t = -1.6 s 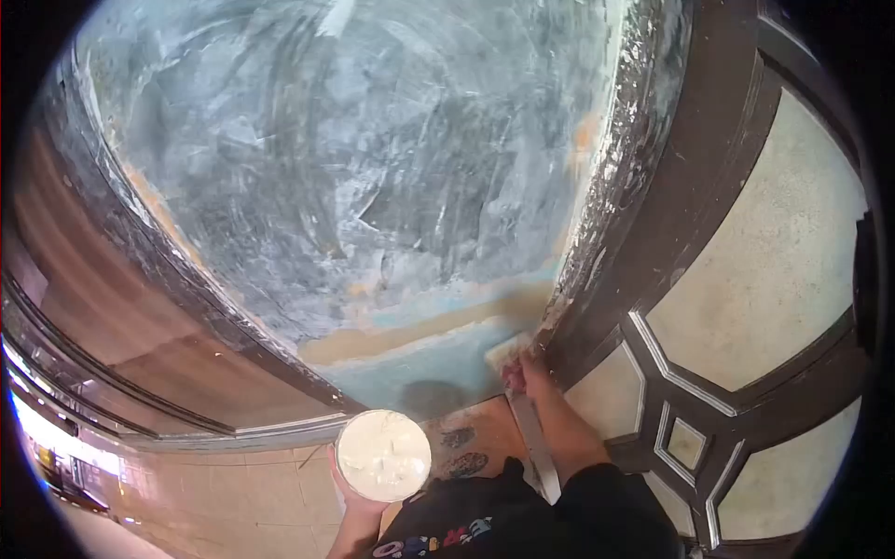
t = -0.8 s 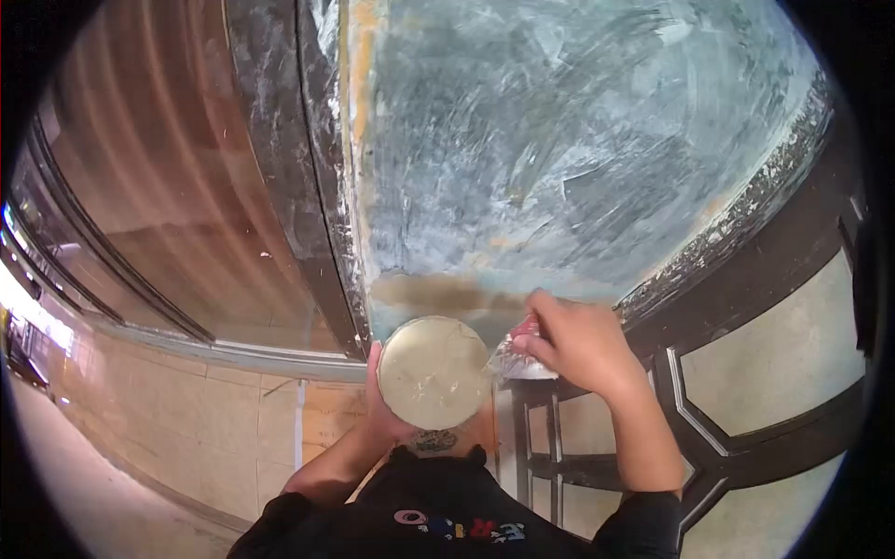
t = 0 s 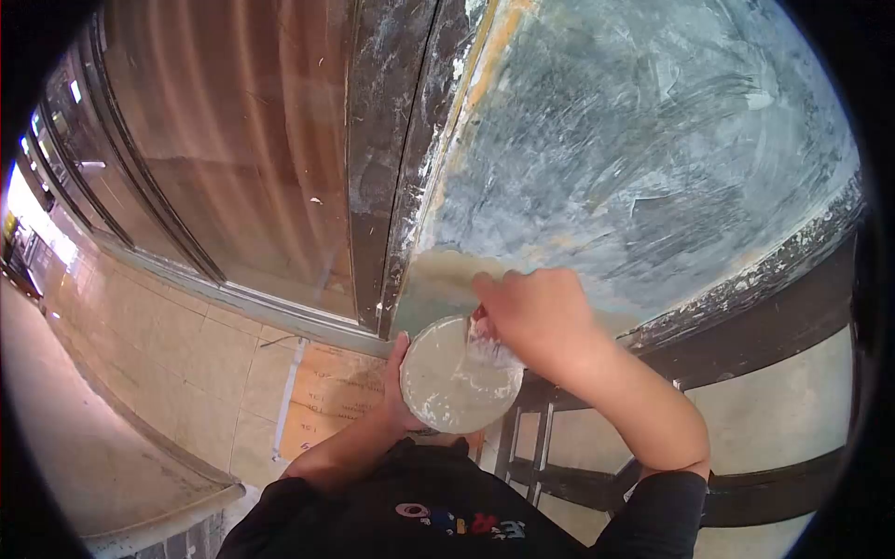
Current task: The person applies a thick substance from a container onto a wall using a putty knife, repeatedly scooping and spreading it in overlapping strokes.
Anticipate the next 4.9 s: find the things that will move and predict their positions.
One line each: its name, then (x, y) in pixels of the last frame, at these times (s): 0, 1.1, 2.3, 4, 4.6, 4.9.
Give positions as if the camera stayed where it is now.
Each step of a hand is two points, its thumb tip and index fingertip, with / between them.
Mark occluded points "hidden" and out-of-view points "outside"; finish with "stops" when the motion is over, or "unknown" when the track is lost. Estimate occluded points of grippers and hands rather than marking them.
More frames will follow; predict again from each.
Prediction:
round tub of cream putty: (460, 375) (442, 395) (433, 367) (428, 421) (328, 366) (338, 376)
red putty scraper: (489, 341) hidden (520, 308) (486, 342) (472, 289) (467, 297)
left hand: (394, 333)/(458, 329) (433, 391)/(429, 325) (376, 324)/(441, 324) (370, 434)/(413, 385) (274, 327)/(329, 321) (283, 335)/(341, 329)
right hand: (488, 317)/(498, 295) (435, 347)/(421, 338) (524, 349)/(529, 331) (509, 336)/(496, 336) (489, 293)/(480, 296) (484, 299)/(475, 301)

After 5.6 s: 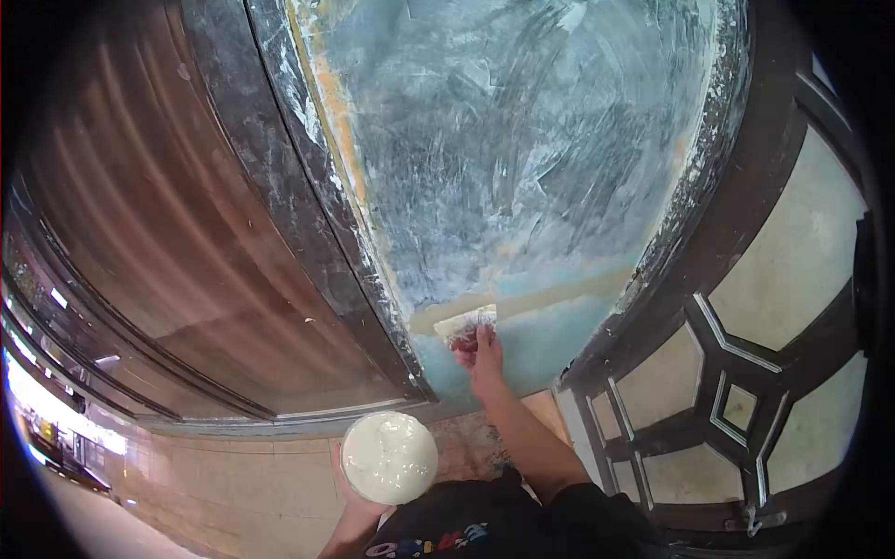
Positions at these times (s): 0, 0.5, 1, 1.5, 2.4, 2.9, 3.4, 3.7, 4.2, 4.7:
round tub of cream putty: (389, 457) (377, 461) (365, 462) (365, 457) (382, 453) (384, 449) (380, 441) (381, 442) (375, 443) (355, 446)
red putty scraper: (466, 330) (448, 328) (447, 326) (475, 328) (464, 322) (475, 334) (476, 337) (468, 315) (453, 317) (447, 321)
left hand: (370, 470)/(369, 429) (383, 483)/(347, 439) (315, 452)/(351, 430) (315, 461)/(350, 431) (332, 448)/(367, 424) (326, 440)/(372, 414) (322, 455)/(363, 417) (330, 429)/(369, 409) (323, 432)/(364, 412) (305, 437)/(342, 416)
right hand: (481, 326)/(475, 334) (464, 329)/(460, 335) (463, 328)/(456, 334) (490, 328)/(482, 333) (480, 321)/(470, 328) (488, 328)/(478, 336) (490, 330)/(481, 336) (487, 315)/(476, 323) (471, 317)/(460, 323) (461, 323)/(453, 328)

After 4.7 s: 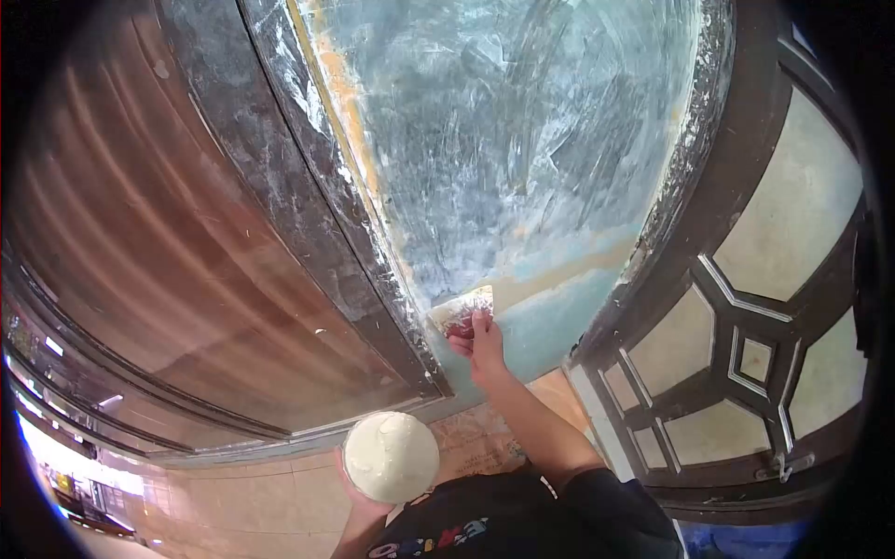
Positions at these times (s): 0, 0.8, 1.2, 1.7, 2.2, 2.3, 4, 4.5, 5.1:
round tub of cream putty: (392, 457) (405, 458) (433, 454) (455, 439) (453, 434) (451, 433) (449, 438) (431, 451) (400, 469)
red putty scraper: (463, 312) (487, 323) (504, 325) (507, 317) (493, 315) (487, 303) (515, 331) (505, 361) (478, 342)
left hand: (337, 457)/(372, 428) (349, 453)/(386, 428) (378, 473)/(413, 429) (401, 448)/(430, 413) (407, 437)/(429, 406) (400, 441)/(425, 407) (461, 465)/(407, 421) (425, 472)/(391, 428) (410, 494)/(360, 452)
right hand: (478, 312)/(470, 318) (502, 322)/(493, 328) (517, 320)/(509, 327) (522, 313)/(513, 318) (508, 314)/(500, 318) (504, 302)/(496, 306) (529, 325)/(521, 332) (517, 355)/(508, 362) (487, 342)/(481, 345)

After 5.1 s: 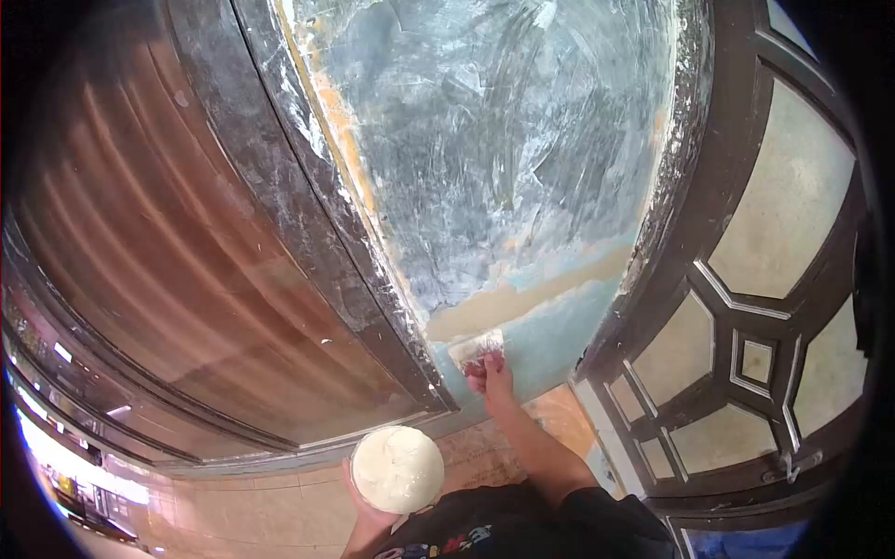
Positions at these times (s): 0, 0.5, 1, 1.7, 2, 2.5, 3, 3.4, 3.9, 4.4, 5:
round tub of cream putty: (397, 470) (387, 472) (380, 473) (375, 470) (376, 469) (370, 467) (367, 469) (375, 471) (377, 474) (381, 471) (380, 465)
red putty scraper: (477, 354) (472, 345) (459, 348) (444, 339) (447, 339) (446, 328) (479, 331) (460, 337) (472, 340) (466, 353) (478, 353)
left hand: (406, 493)/(360, 452) (332, 462)/(368, 440) (327, 464)/(363, 443) (322, 461)/(361, 441) (324, 458)/(364, 439) (319, 456)/(361, 436) (318, 460)/(356, 440) (323, 461)/(363, 440) (325, 466)/(363, 444) (329, 461)/(366, 442) (328, 454)/(364, 434)
right hand: (486, 353)/(480, 356) (481, 348)/(476, 352) (469, 350)/(463, 356) (449, 336)/(466, 331) (453, 337)/(471, 332) (452, 326)/(471, 318) (483, 329)/(501, 328) (463, 336)/(480, 333) (483, 336)/(494, 338) (476, 350)/(472, 355) (487, 349)/(481, 353)

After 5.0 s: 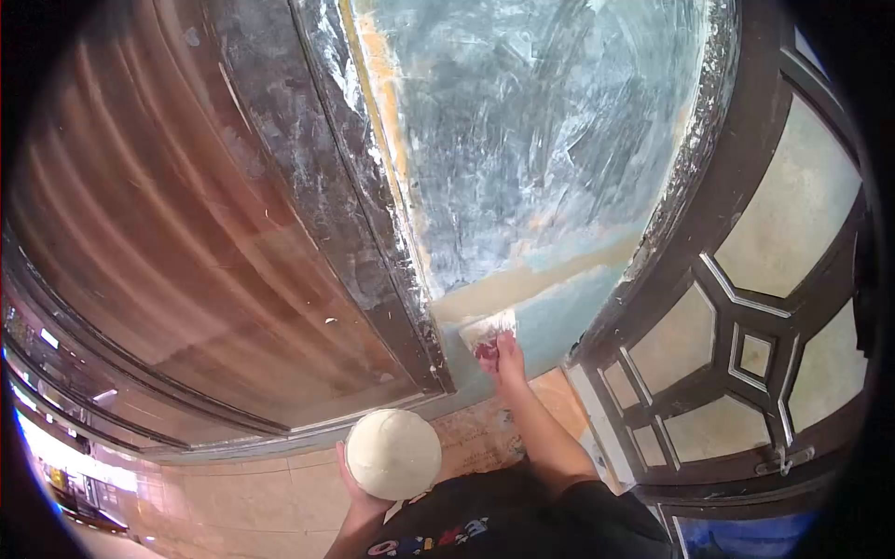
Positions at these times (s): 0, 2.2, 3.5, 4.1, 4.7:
round tub of cream putty: (393, 454) (568, 363) (584, 357) (576, 362) (487, 339)
red putty scraper: (488, 334) (593, 296) (618, 259) (607, 294) (606, 254)
left hand: (336, 445)/(375, 421) (550, 362)/(544, 336) (552, 342)/(567, 327) (554, 355)/(551, 335) (423, 343)/(461, 306)
right hand: (498, 330)/(491, 335) (602, 290)/(609, 290) (629, 260)/(623, 265) (616, 291)/(610, 297) (623, 242)/(626, 217)

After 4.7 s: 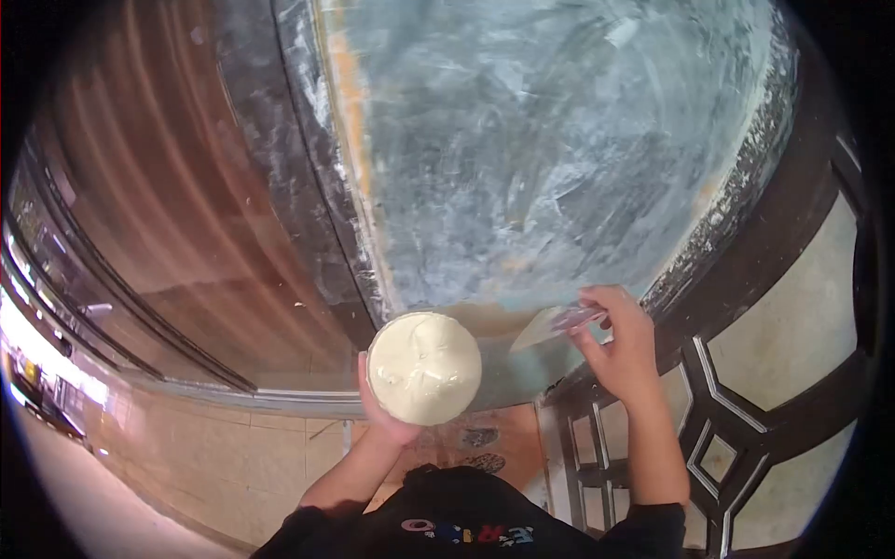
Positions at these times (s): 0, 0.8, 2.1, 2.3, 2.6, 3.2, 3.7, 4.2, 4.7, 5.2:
round tub of cream putty: (424, 368) (332, 379) (338, 369) (349, 387) (360, 384) (381, 366) (396, 386) (413, 404) (408, 419) (416, 424)
red putty scraper: (555, 324) (340, 356) hidden hidden hidden (373, 328) (493, 357) (485, 349) (472, 326) (480, 341)
left hand: (361, 354)/(410, 329) (276, 377)/(317, 346) (290, 347)/(327, 322) (295, 353)/(331, 328) (302, 350)/(343, 325) (321, 349)/(370, 327) (340, 366)/(393, 346) (355, 388)/(402, 368) (348, 402)/(397, 379) (395, 463)/(381, 403)
right hand: (579, 316)/(591, 290) (340, 344)/(354, 305) (331, 352)/(317, 352) (316, 354)/(299, 350) (334, 360)/(309, 350) (392, 326)/(379, 293) (489, 347)/(507, 330) (503, 341)/(495, 347) (485, 324)/(476, 326) (492, 338)/(482, 343)

